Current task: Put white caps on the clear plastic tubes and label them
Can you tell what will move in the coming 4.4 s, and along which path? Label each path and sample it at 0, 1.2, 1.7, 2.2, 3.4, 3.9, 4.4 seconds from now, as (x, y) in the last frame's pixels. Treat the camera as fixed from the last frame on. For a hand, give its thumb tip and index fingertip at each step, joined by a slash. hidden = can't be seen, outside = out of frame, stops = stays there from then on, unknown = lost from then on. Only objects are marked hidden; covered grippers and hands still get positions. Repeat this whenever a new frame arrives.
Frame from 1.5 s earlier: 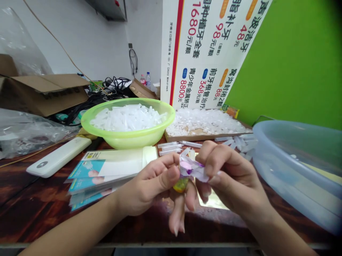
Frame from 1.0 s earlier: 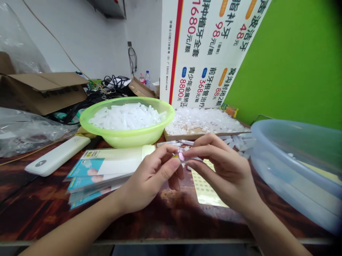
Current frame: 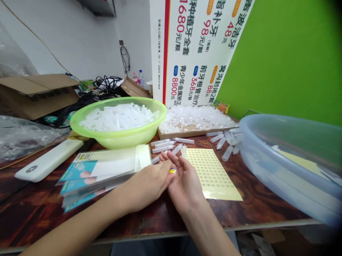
yellow and purple candy packet: (172, 171) (168, 160) (159, 145) hidden hidden hidden hidden
left hand: (173, 174)/(173, 174) (174, 160)/(172, 162) (166, 146)/(161, 145) unknown
right hand: (177, 157)/(171, 153) (183, 159)/(183, 153) unknown

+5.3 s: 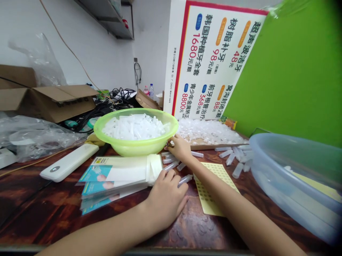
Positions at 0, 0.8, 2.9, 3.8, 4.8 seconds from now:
left hand: (189, 195)/(183, 191) (188, 195)/(184, 191) (179, 163)/(183, 160) (185, 187)/(189, 178) (144, 123)/(143, 121)
right hand: (167, 147)/(169, 142) (169, 145)/(168, 143) (194, 123)/(190, 124) unknown

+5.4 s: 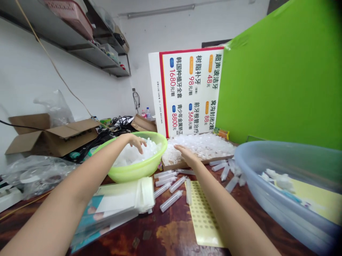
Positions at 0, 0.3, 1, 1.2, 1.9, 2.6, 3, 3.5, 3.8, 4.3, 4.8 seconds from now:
bunch of clear plastic tubes: hidden hidden (142, 142) (134, 131) (114, 163) (146, 172) (147, 168) (147, 168) (143, 182) (145, 185) (150, 179)
clear plastic tube: hidden hidden hidden hidden hidden hidden hidden hidden (154, 201) (156, 224) outside
right hand: (175, 145)/(174, 144) (176, 141)/(176, 141) (186, 130)/(181, 130) (183, 129)/(179, 129) (108, 173)/(96, 160) (151, 169)/(150, 164) (153, 167)/(149, 161) (158, 168)/(154, 163) (152, 181)/(136, 174) (147, 185)/(137, 184) (153, 179)/(145, 176)

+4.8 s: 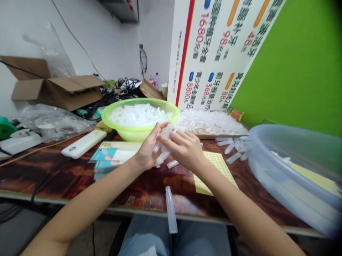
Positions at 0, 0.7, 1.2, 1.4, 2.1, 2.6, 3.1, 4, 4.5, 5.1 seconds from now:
bunch of clear plastic tubes: (165, 142) (177, 134) (188, 125) (183, 130) (171, 133) (173, 133) (165, 128) (167, 143) (160, 137) (114, 112)
clear plastic tube: (171, 210) (167, 220) (164, 230) (167, 145) hidden hidden hidden hidden hidden hidden
left hand: (159, 126)/(171, 125) outside (158, 228)/(166, 216) (171, 150)/(168, 141) (169, 121)/(164, 131) (181, 139)/(184, 128) (179, 131)/(174, 130) (176, 132)/(180, 130) (172, 133)/(172, 129) (124, 101)/(119, 104)

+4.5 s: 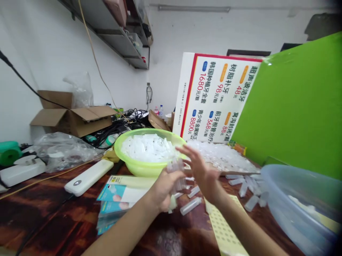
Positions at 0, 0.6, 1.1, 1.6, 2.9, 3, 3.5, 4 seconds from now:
bunch of clear plastic tubes: (176, 174) (134, 146) (136, 146) (182, 171) (184, 177) (187, 180) (182, 178) (192, 191)
clear plastic tube: hidden hidden (167, 132) (205, 172) (220, 177) (215, 185) (201, 185) (207, 190)
left hand: (190, 171)/(188, 166) (144, 137)/(138, 137) (149, 138)/(142, 137) (201, 174)/(189, 169) (196, 175)/(192, 169) (199, 177)/(196, 172) (195, 180)/(194, 175) (209, 188)/(209, 181)
right hand: (199, 171)/(180, 146) (150, 142)/(152, 141) (166, 138)/(165, 136) (196, 176)/(193, 172) (204, 179)/(200, 174) (201, 186)/(199, 182) (196, 195)/(188, 175) (210, 178)/(202, 183)

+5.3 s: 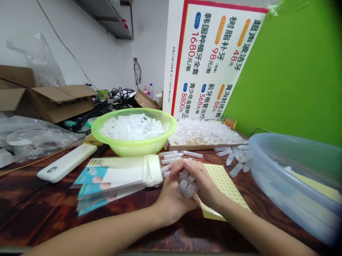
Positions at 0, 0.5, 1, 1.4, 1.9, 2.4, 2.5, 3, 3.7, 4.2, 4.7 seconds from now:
bunch of clear plastic tubes: (188, 184) (181, 189) (185, 184) (188, 182) (194, 185) (201, 201) (201, 199) (198, 193) (198, 193) (199, 194) (196, 190)
right hand: (183, 161)/(173, 177) (168, 179)/(158, 184) (156, 129)/(152, 129) (167, 123)/(170, 124) (205, 192)/(208, 200) (213, 213)/(214, 209) (217, 204)/(211, 196) (168, 137)/(168, 135) (180, 121)/(180, 121) (181, 118)/(178, 120) (208, 153)/(213, 161)

